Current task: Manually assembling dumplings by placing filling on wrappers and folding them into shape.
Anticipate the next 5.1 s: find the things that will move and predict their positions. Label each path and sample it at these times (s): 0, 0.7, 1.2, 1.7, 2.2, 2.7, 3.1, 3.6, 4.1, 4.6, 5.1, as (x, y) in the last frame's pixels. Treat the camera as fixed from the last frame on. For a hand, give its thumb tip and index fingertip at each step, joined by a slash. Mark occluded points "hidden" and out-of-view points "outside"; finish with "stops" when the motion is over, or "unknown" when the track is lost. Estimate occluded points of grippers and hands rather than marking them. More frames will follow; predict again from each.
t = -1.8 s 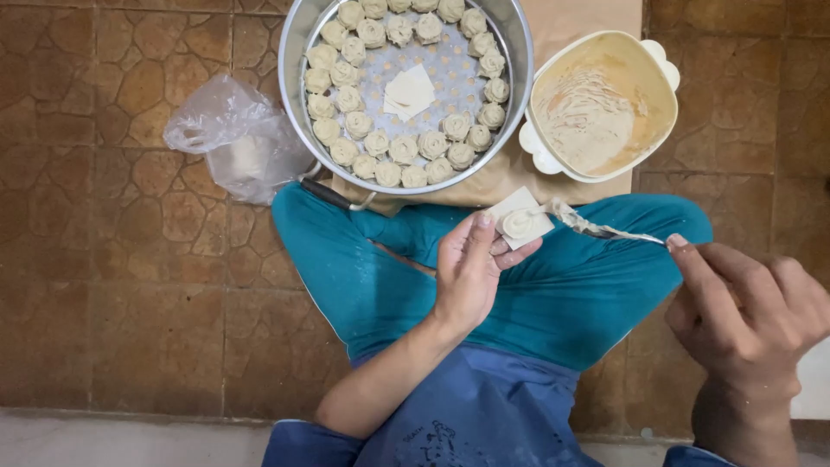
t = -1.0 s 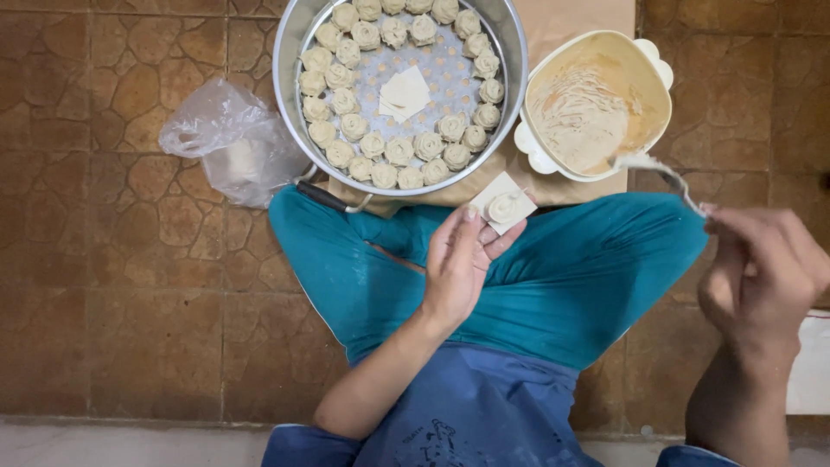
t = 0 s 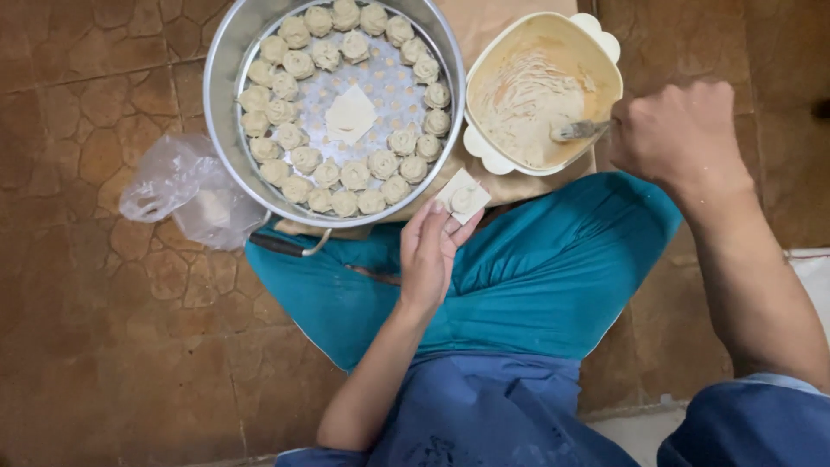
metal fork with dark handle: (600, 126) (582, 123) (589, 124) (594, 124) (612, 116) (620, 147) (583, 175) (581, 195) (570, 204) (587, 202) (591, 203)
square dumpling wrapper with filling: (463, 197) (505, 165) (506, 166) (505, 165) (498, 166) (501, 180) (502, 208) (488, 197) (480, 200) (489, 192) (486, 200)
left hand: (442, 206)/(459, 182) (494, 170)/(503, 150) (493, 168)/(502, 149) (490, 167)/(499, 149) (482, 167)/(494, 150) (478, 181)/(497, 158) (474, 204)/(481, 233) (457, 201)/(482, 178) (455, 211)/(478, 177) (467, 215)/(498, 197) (463, 217)/(497, 175)
right hand: (632, 124)/(635, 127) (598, 109)/(613, 115) (609, 115)/(610, 113) (620, 120)/(615, 116) (634, 111)/(631, 108) (649, 144)/(649, 148) (608, 171)/(612, 166) (619, 192)/(603, 199) (643, 212)/(585, 205) (630, 211)/(604, 204) (659, 203)/(608, 204)

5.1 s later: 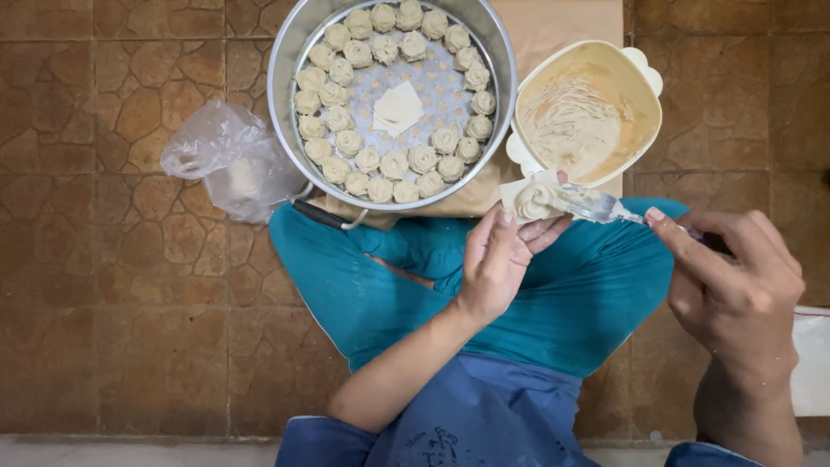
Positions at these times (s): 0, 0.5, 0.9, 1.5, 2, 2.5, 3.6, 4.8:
metal fork with dark handle: (633, 217) (639, 214) (647, 225) (660, 228) (653, 228) (668, 233) (663, 238) (671, 230)
square dumpling wrapper with filling: (533, 200) (536, 205) (530, 212) (546, 212) (533, 205) (542, 217) (536, 217) (546, 220)
left hand: (509, 212)/(545, 179) (511, 203)/(539, 192) (505, 214)/(541, 190) (525, 232)/(526, 262) (516, 222)/(543, 225) (522, 242)/(557, 214) (504, 209)/(536, 202) (521, 217)/(550, 218)
right hand: (699, 224)/(651, 219) (713, 221)/(655, 213) (718, 239)/(665, 229) (737, 250)/(692, 232) (703, 242)/(666, 230) (739, 247)/(691, 233) (737, 253)/(690, 237) (758, 250)/(702, 231)

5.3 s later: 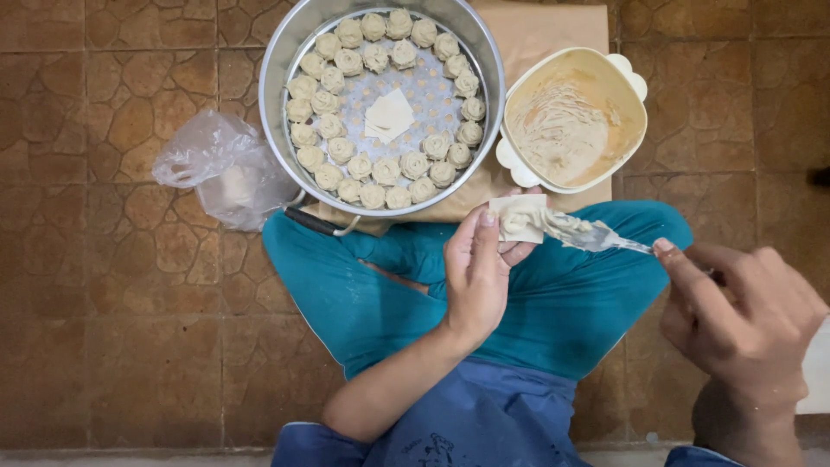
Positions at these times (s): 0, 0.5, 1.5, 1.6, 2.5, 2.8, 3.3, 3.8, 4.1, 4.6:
metal fork with dark handle: (635, 246) (632, 244) (619, 236) (619, 236) (632, 239) (639, 240) (642, 236) (648, 242) (640, 247) (642, 246)
left hand: (492, 216)/(515, 192) (496, 233)/(528, 224) (488, 225)/(519, 213) (486, 224)/(515, 204) (492, 227)/(515, 206) (501, 247)/(533, 226) (491, 207)/(502, 238) (477, 212)/(510, 199) (484, 216)/(521, 198) (485, 216)/(515, 192)
right hand: (703, 265)/(655, 249) (705, 270)/(651, 244) (658, 244)/(644, 243) (679, 247)/(643, 242) (701, 261)/(654, 244) (718, 265)/(660, 243) (714, 250)/(666, 235) (719, 253)/(673, 243) (713, 249)/(664, 249) (716, 259)/(681, 263)

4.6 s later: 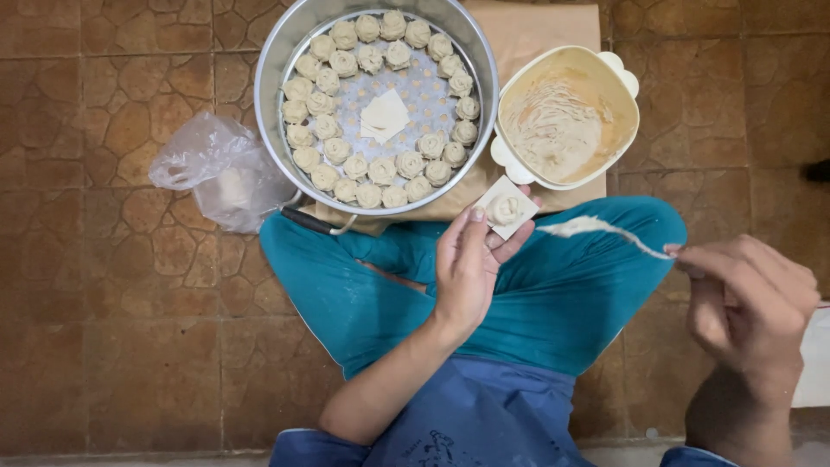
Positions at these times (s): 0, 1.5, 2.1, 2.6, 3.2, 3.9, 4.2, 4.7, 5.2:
metal fork with dark handle: (635, 240) (601, 154) (605, 150) (632, 133) (595, 208) (582, 208) (589, 212) (590, 215) (589, 220)
square dumpling wrapper with filling: (504, 208) (496, 215) (494, 214) (495, 202) (509, 215) (503, 217) (495, 211) (485, 211) (487, 210)
left hand: (481, 212)/(510, 188) (480, 216)/(501, 197) (478, 215)/(498, 197) (478, 202)/(497, 189) (489, 218)/(515, 198) (480, 213)/(511, 199) (469, 211)/(497, 196) (459, 219)/(481, 189) (464, 225)/(492, 204)
right hand: (708, 251)/(675, 256) (621, 153)/(619, 154) (630, 149)/(621, 146) (661, 134)/(653, 133) (624, 208)/(616, 209) (643, 199)/(607, 213) (650, 207)/(606, 211) (655, 217)/(612, 215) (634, 226)/(610, 223)

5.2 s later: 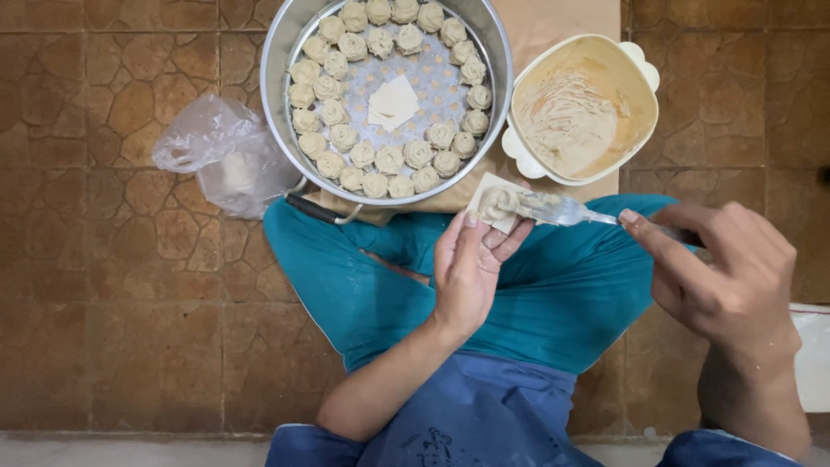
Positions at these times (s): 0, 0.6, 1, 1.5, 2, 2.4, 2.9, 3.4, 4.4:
metal fork with dark handle: (604, 218) (612, 218) (621, 216) (621, 223) (623, 221) (626, 214) (631, 222) (632, 235) (644, 231)
left hand: (474, 219)/(503, 197) (477, 210)/(512, 195) (494, 217)/(519, 196) (488, 227)/(518, 200) (487, 225)/(521, 214) (477, 219)/(509, 213) (482, 228)/(514, 202) stops
right hand: (651, 226)/(626, 222) (645, 224)/(637, 223) (670, 221)/(644, 216) (690, 234)/(644, 224) (666, 219)/(644, 223) (670, 217)/(648, 217) (697, 235)/(654, 227) (690, 247)/(652, 239) (719, 236)/(666, 231)

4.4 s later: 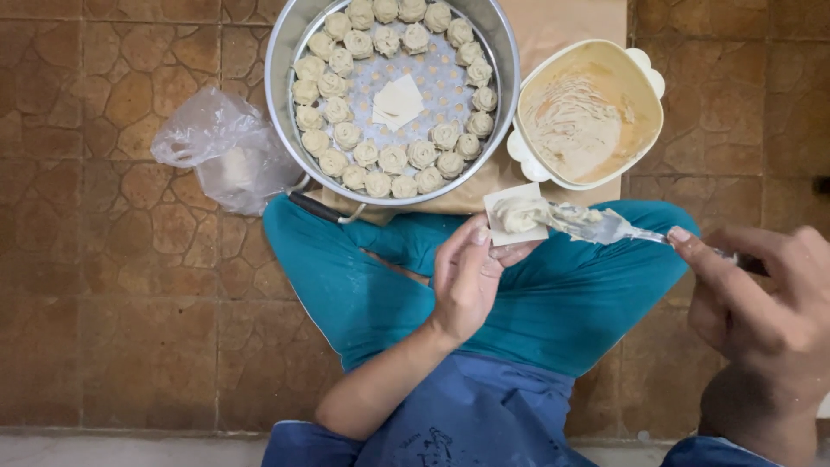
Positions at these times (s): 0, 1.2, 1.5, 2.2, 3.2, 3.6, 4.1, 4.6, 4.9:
metal fork with dark handle: (651, 236) (620, 224) (628, 242) (617, 243) (630, 231) (622, 245) (639, 241) (620, 240) (626, 245)
square dumpling wrapper with filling: (516, 214) (510, 222) stops
left hand: (486, 233)/(521, 209) (478, 219)/(507, 188) (474, 220)/(507, 185) (479, 227)/(505, 185) (482, 216)/(506, 211) (480, 223)/(512, 204) (478, 221)/(514, 198) (481, 227)/(516, 197) (484, 233)/(519, 197)
right hand: (727, 243)/(674, 237) (663, 238)/(641, 228) (680, 256)/(649, 245) (664, 249)/(640, 245) (707, 241)/(653, 229) (682, 249)/(642, 244) (707, 237)/(665, 241) (690, 246)/(642, 241) (702, 245)/(650, 244)

